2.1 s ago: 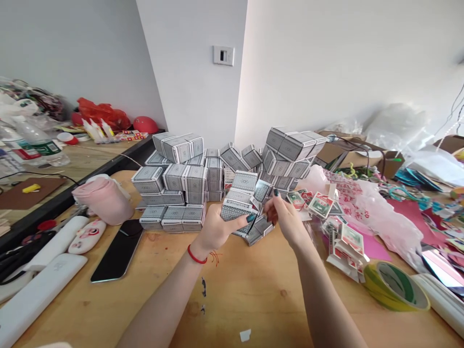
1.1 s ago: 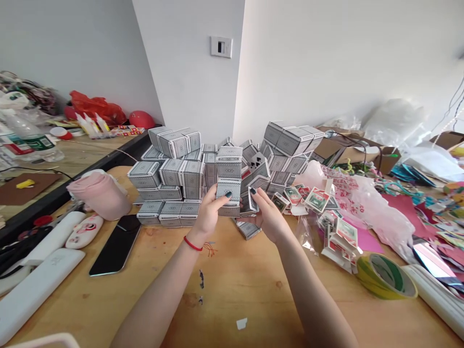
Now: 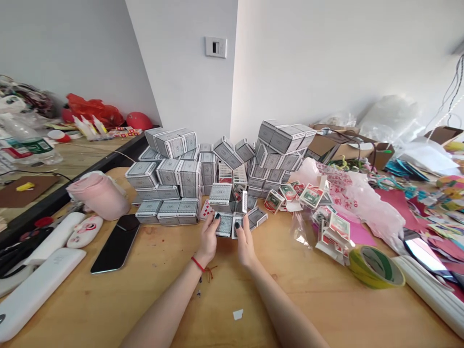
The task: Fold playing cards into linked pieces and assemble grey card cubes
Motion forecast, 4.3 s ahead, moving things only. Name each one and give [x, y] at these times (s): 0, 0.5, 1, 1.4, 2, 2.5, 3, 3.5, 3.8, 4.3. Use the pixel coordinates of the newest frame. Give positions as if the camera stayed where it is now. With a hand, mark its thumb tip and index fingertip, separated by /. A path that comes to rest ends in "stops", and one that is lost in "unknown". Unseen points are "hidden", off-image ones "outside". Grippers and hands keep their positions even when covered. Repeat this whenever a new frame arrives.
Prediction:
linked folded-card piece: [241, 210] [237, 212] [235, 211] [237, 211] [239, 210] [241, 210] [239, 209] [236, 214] stops
left hand: [221, 217]/[222, 211] [217, 220]/[218, 213] [222, 219]/[220, 210] [223, 219]/[222, 211] [221, 218]/[222, 211] [225, 220]/[224, 211] [226, 220]/[226, 212] [219, 218]/[221, 212] [208, 213]/[216, 210] [224, 222]/[223, 212]

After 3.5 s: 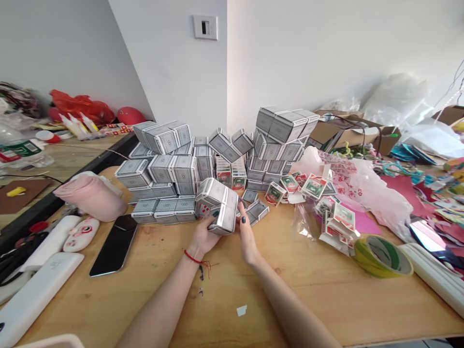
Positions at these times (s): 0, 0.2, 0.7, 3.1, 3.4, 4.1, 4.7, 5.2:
grey playing-card cube assembly: [218, 204] [214, 202] [217, 204] [215, 214] [217, 211] [217, 210] [228, 228] [226, 227]
linked folded-card piece: [235, 211] [231, 210] [233, 208] [230, 208] [228, 207] [231, 208] [241, 217] [245, 213]
left hand: [218, 215]/[220, 209] [206, 210]/[215, 207] [223, 219]/[221, 209] [226, 226]/[227, 214] [226, 224]/[229, 215] [228, 218]/[228, 211] [227, 218]/[229, 210] [222, 212]/[223, 209]
right hand: [241, 222]/[242, 204] [243, 221]/[240, 205] [231, 223]/[235, 205] [233, 224]/[230, 212] [235, 219]/[232, 212] [234, 221]/[235, 208] [238, 223]/[245, 203] [243, 219]/[247, 204]

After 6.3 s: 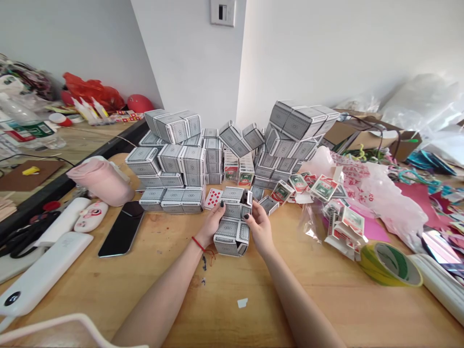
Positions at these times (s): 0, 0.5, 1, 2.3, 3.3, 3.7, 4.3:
grey playing-card cube assembly: [232, 222] [233, 223] [227, 224] [226, 212] [234, 204] stops
linked folded-card piece: [247, 213] [248, 214] [244, 213] [238, 208] [247, 200] [252, 200] [248, 201]
left hand: [227, 205]/[233, 202] [226, 205]/[235, 203] [221, 201]/[233, 199] [224, 202]/[228, 198] [234, 209]/[231, 213] [231, 208]/[226, 213] [231, 207]/[230, 211]
right hand: [246, 215]/[248, 201] [249, 213]/[249, 204] [243, 217]/[251, 212] [239, 216]/[239, 202] [247, 211]/[247, 199] [250, 210]/[244, 204] [250, 212]/[246, 199]

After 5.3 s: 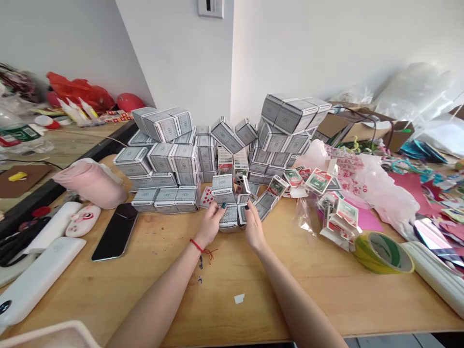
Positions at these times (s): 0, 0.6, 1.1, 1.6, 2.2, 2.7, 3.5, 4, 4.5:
grey playing-card cube assembly: [225, 202] [228, 202] [229, 202] [224, 202] [223, 204] [220, 203] [228, 208] [230, 214] [232, 214]
linked folded-card piece: [244, 198] [241, 197] [240, 198] [235, 197] [233, 198] [230, 198] [240, 201] [241, 204] [248, 203]
left hand: [227, 207]/[223, 212] [226, 207]/[227, 210] [228, 207]/[228, 208] [222, 204]/[223, 204] [217, 201]/[222, 197] [219, 202]/[221, 194] [230, 213]/[231, 208] [227, 211]/[233, 203] [230, 204]/[234, 203]
right hand: [248, 209]/[244, 197] [246, 209]/[243, 195] [245, 209]/[244, 196] [238, 214]/[239, 196] [237, 216]/[238, 197] [232, 219]/[233, 198] [239, 214]/[243, 207] [240, 216]/[245, 196] [242, 216]/[245, 208]

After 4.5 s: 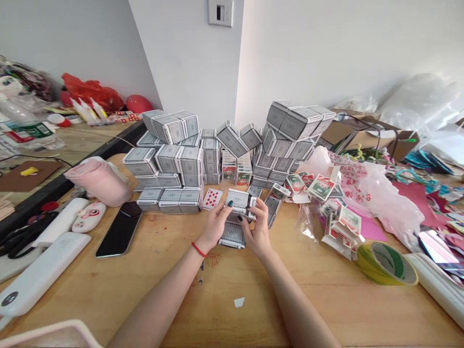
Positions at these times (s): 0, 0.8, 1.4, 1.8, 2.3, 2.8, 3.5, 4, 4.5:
linked folded-card piece: [251, 207] [252, 204] [251, 204] [249, 205] [249, 206] [250, 205] [245, 206] [243, 218] [240, 222]
left hand: [233, 206]/[237, 206] [223, 206]/[228, 201] [225, 205]/[230, 200] [225, 206]/[230, 202] [226, 206]/[232, 207] [229, 206]/[235, 204] [224, 208]/[228, 202] [211, 199]/[221, 194] [215, 202]/[225, 201]
right hand: [244, 219]/[248, 211] [253, 217]/[255, 216] [252, 217]/[251, 214] [249, 218]/[244, 213] [250, 216]/[244, 215] [250, 216]/[244, 217] [247, 215]/[247, 200] [263, 206]/[256, 202] [254, 208]/[248, 216]

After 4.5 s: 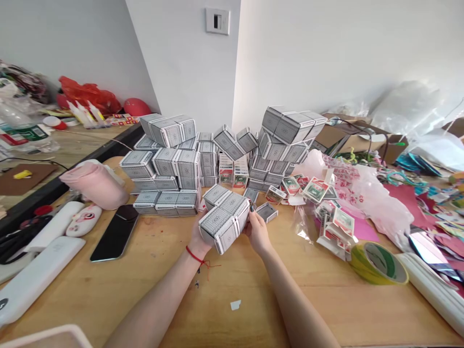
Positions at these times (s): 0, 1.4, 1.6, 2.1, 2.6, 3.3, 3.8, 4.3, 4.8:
grey playing-card cube assembly: [224, 218] [234, 219] [235, 220] [237, 220] stops
left hand: [212, 205]/[222, 204] [229, 230]/[232, 212] [229, 230]/[234, 216] [229, 231]/[232, 220] [230, 231]/[233, 222] [232, 231]/[237, 222] [233, 232]/[241, 226] [233, 233]/[240, 228] [233, 230]/[236, 227]
right hand: [250, 210]/[244, 218] [246, 218]/[243, 215] [244, 218]/[243, 218] [245, 221]/[244, 220] [246, 222]/[246, 220] [250, 220]/[250, 218] stops

